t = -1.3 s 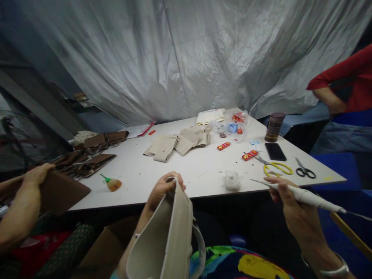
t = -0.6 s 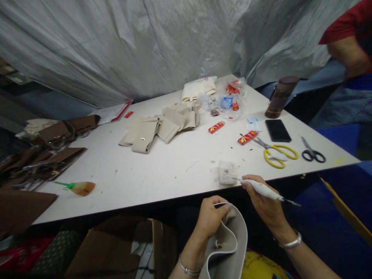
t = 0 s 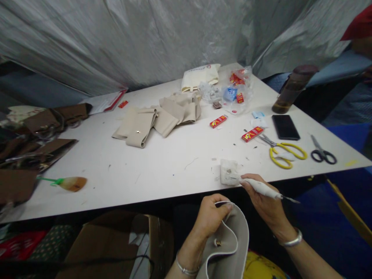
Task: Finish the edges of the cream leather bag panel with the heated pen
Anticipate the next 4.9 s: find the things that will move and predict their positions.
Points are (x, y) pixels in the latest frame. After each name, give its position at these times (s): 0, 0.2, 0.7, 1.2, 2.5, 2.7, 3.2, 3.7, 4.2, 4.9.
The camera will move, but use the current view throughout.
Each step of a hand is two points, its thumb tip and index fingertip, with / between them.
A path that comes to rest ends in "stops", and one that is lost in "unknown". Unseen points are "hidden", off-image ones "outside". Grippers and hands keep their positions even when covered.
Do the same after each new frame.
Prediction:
cream leather bag panel: (228, 244) (227, 245) (229, 253) (234, 258) (227, 249) (226, 251) (226, 256) (227, 258) (227, 259) (229, 267)
white wrapped heated pen: (262, 188) (259, 188) (273, 196) (275, 201) (268, 187) (262, 187) (265, 195) (268, 201) (266, 209) (269, 233)
left hand: (232, 207)/(232, 206) (231, 207)/(231, 205) (236, 211)/(234, 210) (242, 217)/(240, 216) (228, 211)/(226, 210) (229, 213)/(227, 211) (229, 214)/(227, 213) (233, 215)/(229, 213) (232, 213)/(228, 211) (230, 217)/(231, 216)
right hand: (242, 182)/(242, 180) (240, 182)/(240, 179) (252, 192)/(248, 196) (253, 200)/(251, 206) (248, 180)/(245, 181) (243, 180)/(241, 181) (243, 186)/(242, 183) (246, 201)/(245, 208) (243, 209)/(242, 212) (245, 217)/(241, 214)

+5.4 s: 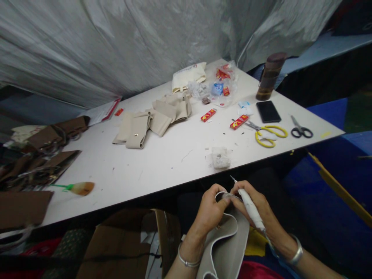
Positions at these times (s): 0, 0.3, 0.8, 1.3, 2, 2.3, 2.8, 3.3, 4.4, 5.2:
cream leather bag panel: (227, 237) (229, 238) (228, 251) (219, 248) (195, 216) (196, 220) (189, 227) outside outside (221, 256)
white wrapped heated pen: (251, 208) (260, 207) (259, 216) (244, 211) (228, 209) (227, 210) (243, 217) (266, 239) (249, 227) (245, 227)
left hand: (229, 200)/(227, 198) (233, 199)/(227, 198) (238, 208)/(234, 198) (209, 208)/(209, 196) outside/(210, 261) (195, 260)/(200, 258) (163, 258)/(167, 270) (117, 244)/(129, 251) (180, 219)/(191, 213) (229, 214)/(220, 206)
right hand: (232, 197)/(234, 195) (236, 196)/(237, 195) (238, 203)/(241, 199) (226, 200)/(228, 197) (215, 200)/(216, 200) (214, 200)/(216, 200) (221, 201)/(224, 199) (229, 221)/(233, 209) (215, 217)/(219, 213) (227, 207)/(224, 209)

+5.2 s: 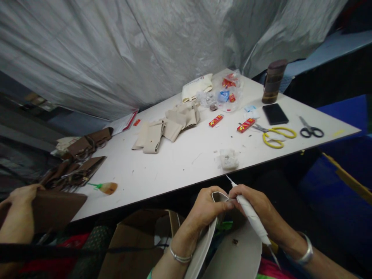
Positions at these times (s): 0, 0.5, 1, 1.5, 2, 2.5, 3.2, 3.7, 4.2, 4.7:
cream leather bag panel: (230, 242) (231, 213) (233, 206) (230, 207) (228, 212) (230, 214) (229, 202) (227, 202) (227, 206) (225, 206)
white wrapped heated pen: (252, 217) (266, 182) (257, 164) (248, 164) (255, 169) (251, 169) (258, 162) (245, 159) (252, 164) (242, 165)
left hand: (236, 206)/(228, 200) (228, 188)/(225, 189) (230, 187)/(229, 187) (225, 186)/(225, 185) (227, 187)/(227, 186) (230, 191)/(230, 190) (223, 179)/(221, 180) (220, 177)/(217, 179) (218, 179)/(216, 181) (218, 180)/(218, 182)
right hand: (235, 200)/(232, 202) (245, 170)/(240, 167) (239, 161)/(240, 161) (233, 162)/(234, 161) (237, 170)/(238, 175) (235, 173)/(237, 180) (240, 159)/(240, 161) (231, 159)/(233, 161) (232, 164)/(233, 166) (226, 168)/(228, 174)

